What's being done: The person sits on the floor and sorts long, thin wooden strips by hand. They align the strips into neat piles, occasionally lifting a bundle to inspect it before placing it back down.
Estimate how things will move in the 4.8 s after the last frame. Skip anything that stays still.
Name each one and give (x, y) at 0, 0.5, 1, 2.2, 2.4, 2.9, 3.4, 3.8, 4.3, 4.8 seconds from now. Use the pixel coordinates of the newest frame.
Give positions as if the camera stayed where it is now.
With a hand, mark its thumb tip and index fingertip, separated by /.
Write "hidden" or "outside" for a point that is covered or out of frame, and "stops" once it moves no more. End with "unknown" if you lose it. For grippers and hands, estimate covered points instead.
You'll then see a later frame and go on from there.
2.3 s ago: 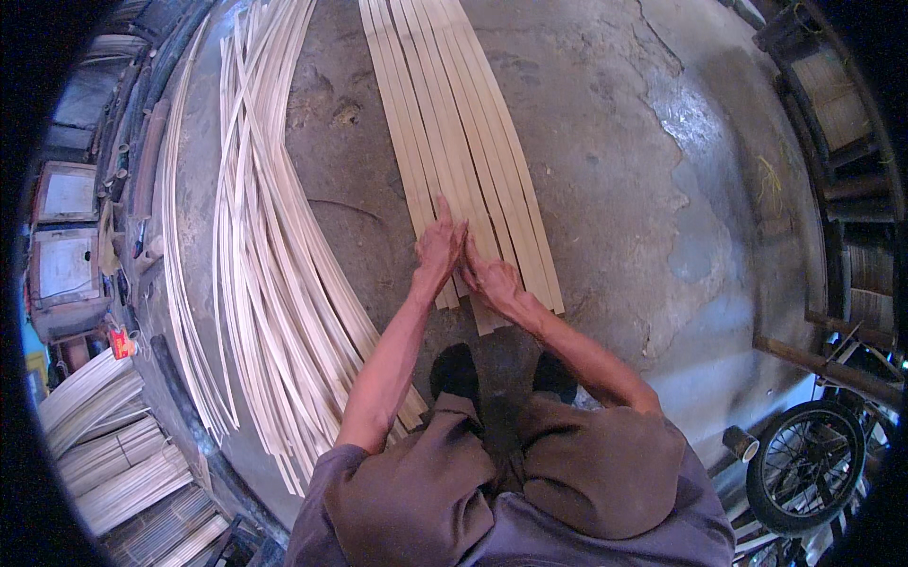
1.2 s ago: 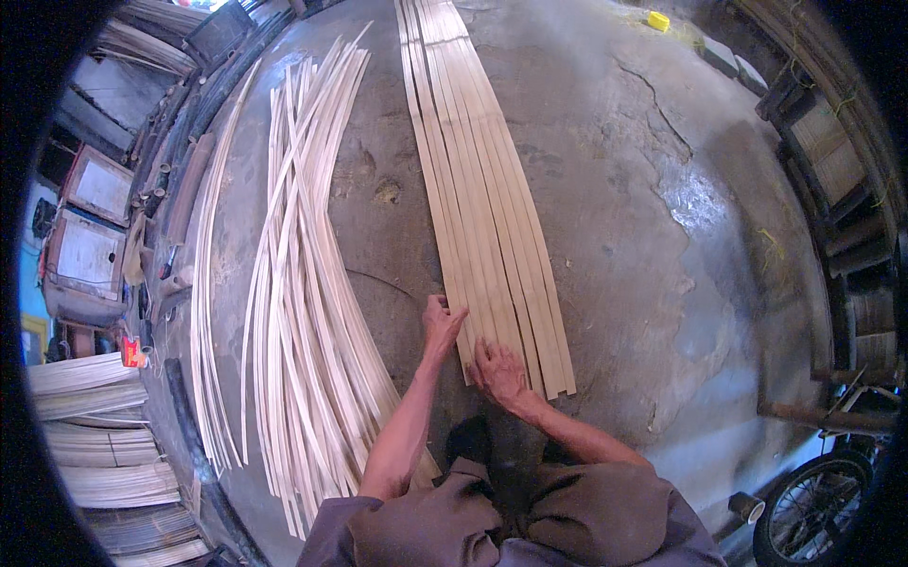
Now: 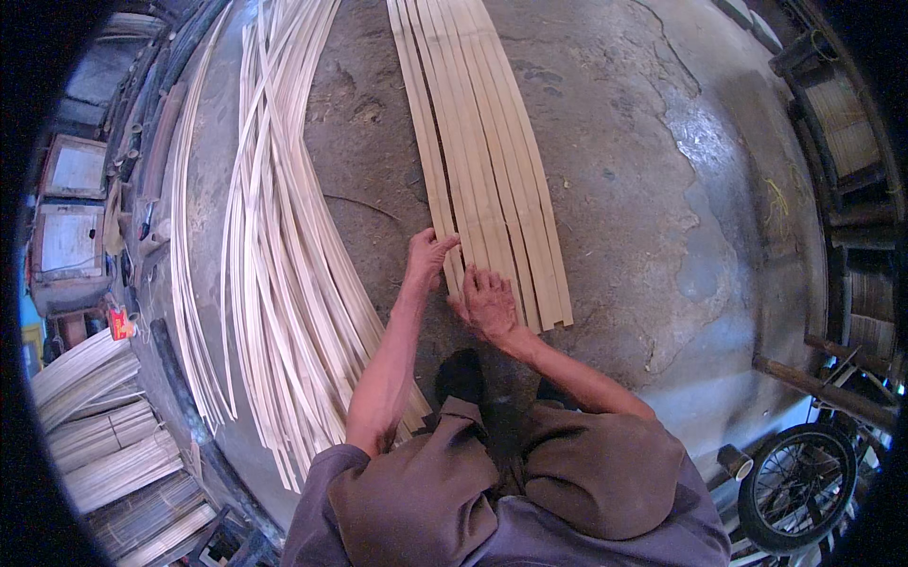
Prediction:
long flat wooden strip: (521, 113) (521, 113) (521, 113) (521, 113) (521, 113) (556, 61) (569, 78) (598, 98) (608, 117) (608, 117)
long flat wooden strip: (509, 113) (509, 113) (509, 113) (509, 113) (509, 113) (509, 113) (509, 113) (509, 113) (509, 113) (543, 91)
long flat wooden strip: (416, 113) (417, 104) (419, 107) (416, 94) stops
left hand: (457, 236)/(453, 231) (465, 247)/(462, 239) (464, 266)/(464, 258) (455, 264)/(432, 272) stops
right hand: (454, 298)/(471, 265) (467, 305)/(473, 274) (473, 321)/(479, 290) (515, 281)/(519, 250) (551, 268)/(564, 239) (572, 241)/(571, 239) (561, 248)/(575, 230) (592, 247)/(602, 230) (568, 256)/(576, 234) (580, 238)/(580, 237)

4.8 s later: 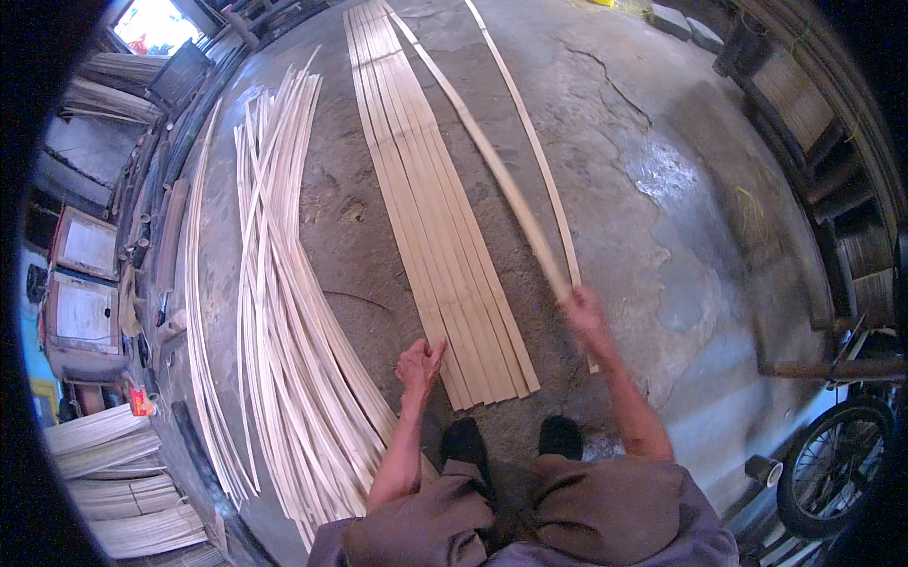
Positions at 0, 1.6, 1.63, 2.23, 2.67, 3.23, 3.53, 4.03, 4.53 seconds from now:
long flat wooden strip: (499, 170) (614, 171) stops
long flat wooden strip: (461, 196) (461, 196) (461, 196) (572, 173) (587, 178) (588, 193) stops
long flat wooden strip: (451, 196) (451, 196) (451, 196) (451, 196) (451, 196) (451, 196) (475, 183) (628, 149) (645, 150)
right hand: (562, 298)/(563, 297) (504, 314)/(513, 287) (504, 313)/(514, 288) (594, 278)/(603, 259) (611, 301)/(618, 287) (497, 330)/(505, 301) (531, 307)/(532, 302) (678, 243)/(686, 230) (696, 235)/(703, 225)

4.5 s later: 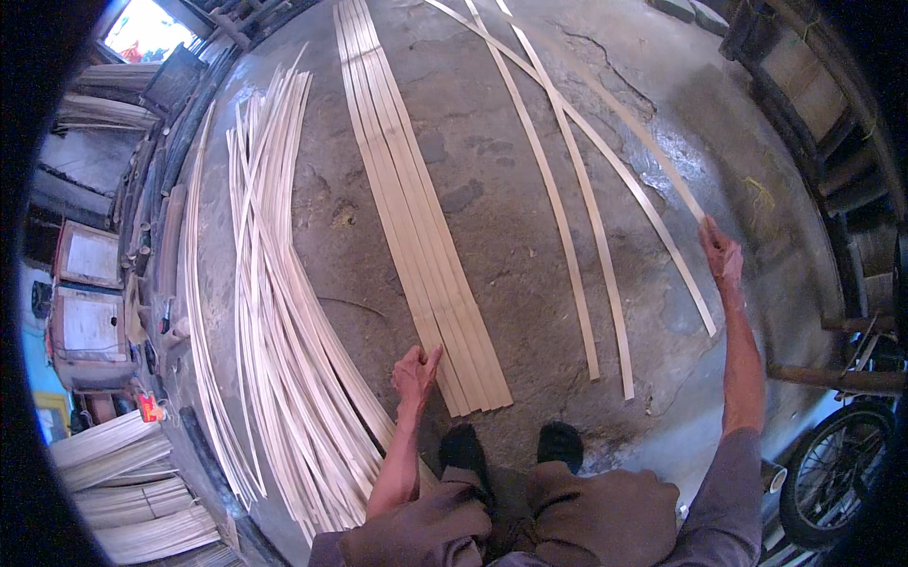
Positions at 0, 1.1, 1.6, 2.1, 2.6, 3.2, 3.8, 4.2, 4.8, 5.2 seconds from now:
long flat wooden strip: (648, 142) (654, 161) stops
long flat wooden strip: (430, 196) (430, 196) (467, 187) (519, 182) (538, 186) stops
long flat wooden strip: (420, 196) (420, 196) (420, 196) (420, 196) (426, 200) (487, 178) (631, 167) stops
long flat wooden strip: (410, 196) (410, 196) (410, 196) (410, 196) (410, 196) (410, 196) (410, 196) (415, 202) (600, 172) (582, 176)
left hand: (441, 350)/(424, 366) (443, 347)/(426, 362) (454, 346)/(434, 343) (485, 349)/(456, 320) (490, 349)/(474, 324) (528, 369)/(526, 349) (477, 356)/(451, 328) (491, 358)/(467, 329) (464, 352)/(438, 328) (463, 353)/(446, 328)
right hand: (703, 231)/(711, 220) (485, 322)/(493, 301) (518, 297)/(520, 295) (545, 285)/(559, 261) (557, 287)/(571, 266) (550, 304)/(561, 289) (692, 256)/(699, 238) (600, 298)/(601, 286) (601, 286)/(620, 259) (605, 289)/(621, 268)

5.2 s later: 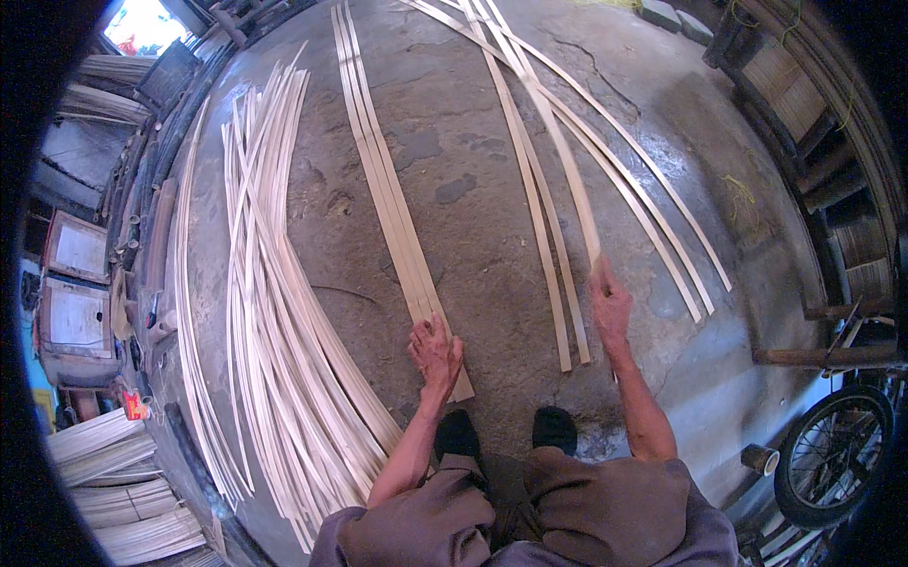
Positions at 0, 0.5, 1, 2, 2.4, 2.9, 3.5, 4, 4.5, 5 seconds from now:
long flat wooden strip: (396, 187) (396, 187) (396, 187) (599, 154) (654, 153) (641, 141) stops
long flat wooden strip: (384, 187) (384, 187) (384, 187) (384, 187) (384, 187) (389, 184) (421, 190) (509, 165) (532, 175) (530, 175)
long flat wooden strip: (375, 187) (375, 187) (375, 187) (375, 187) (375, 187) (379, 183) (400, 195) (390, 193) (389, 193) (413, 198)
left hand: (455, 342)/(437, 317) (458, 341)/(450, 312) (442, 326)/(427, 308) (440, 332)/(407, 314) (438, 336)/(409, 315) (434, 333)/(412, 313) (453, 313)/(457, 312) (441, 314)/(452, 316) (438, 320)/(450, 324) (475, 332)/(486, 338)
right hand: (593, 275)/(607, 256) (606, 288)/(619, 270) (458, 345)/(461, 335) (633, 244)/(640, 225) (699, 231)/(702, 215) (715, 216)/(719, 201) (490, 325)/(484, 333) (551, 296)/(562, 271) (559, 308)/(569, 287) (555, 320)/(572, 295)

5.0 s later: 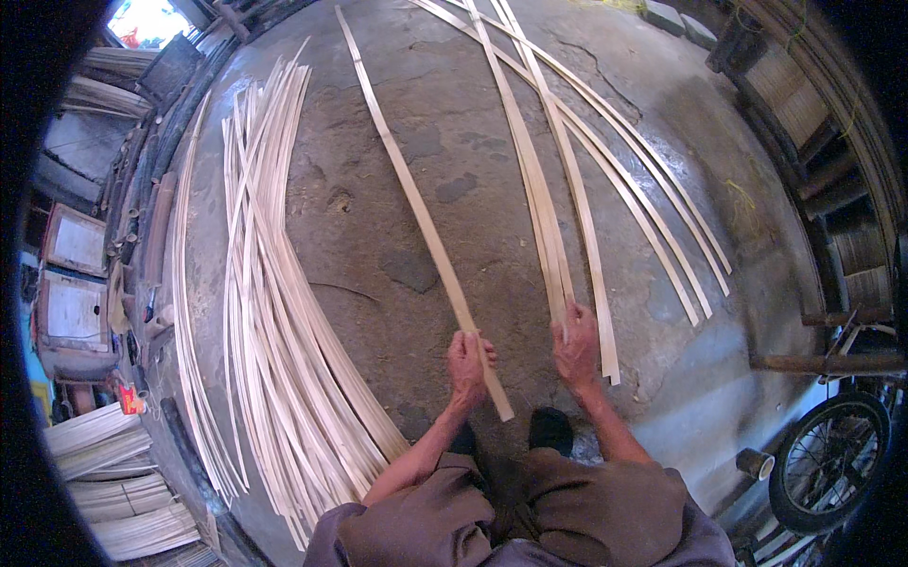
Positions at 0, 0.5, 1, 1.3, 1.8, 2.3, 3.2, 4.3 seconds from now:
long flat wooden strip: (413, 196) (584, 146) (620, 166) (625, 163) (606, 139) hidden hidden hidden
small bundle of thin wooden strips: (179, 286) (179, 286) (179, 286) (179, 286) (179, 286) (179, 286) (179, 286) (184, 469)
left hand: (473, 332)/(484, 338) (489, 347)/(492, 343) (456, 391)/(461, 385) (456, 395)/(458, 387) (418, 392)/(419, 381) (214, 440)/(204, 439) (259, 472)/(252, 473) outside
right hand: (553, 322)/(571, 297) (610, 275)/(622, 251) (685, 272)/(692, 255) (698, 273)/(703, 259) (692, 275)/(702, 259) (694, 231)/(694, 210) (595, 241)/(586, 226) (556, 198)/(553, 187)

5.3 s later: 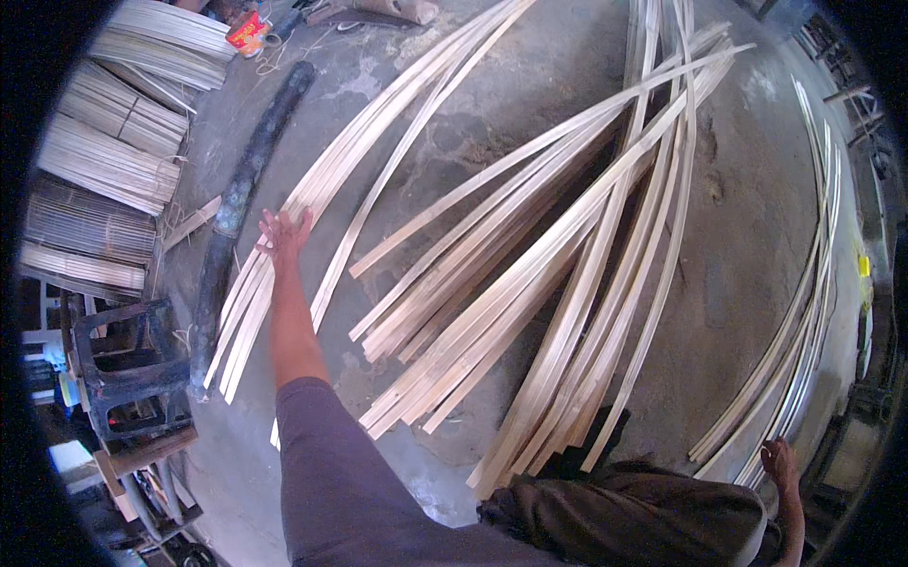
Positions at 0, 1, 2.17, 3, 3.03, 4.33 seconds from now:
small bundle of thin wooden strips: (333, 170) (374, 202) (394, 444) outside outside (709, 182)
left hand: (308, 213)/(279, 212) (344, 279)/(318, 253) (192, 532)/(145, 518) (219, 425)/(133, 418) (222, 418)/(124, 400) unknown
right hand: (766, 447)/(768, 440) (742, 385)/(742, 376) (546, 104)/(482, 131) unknown

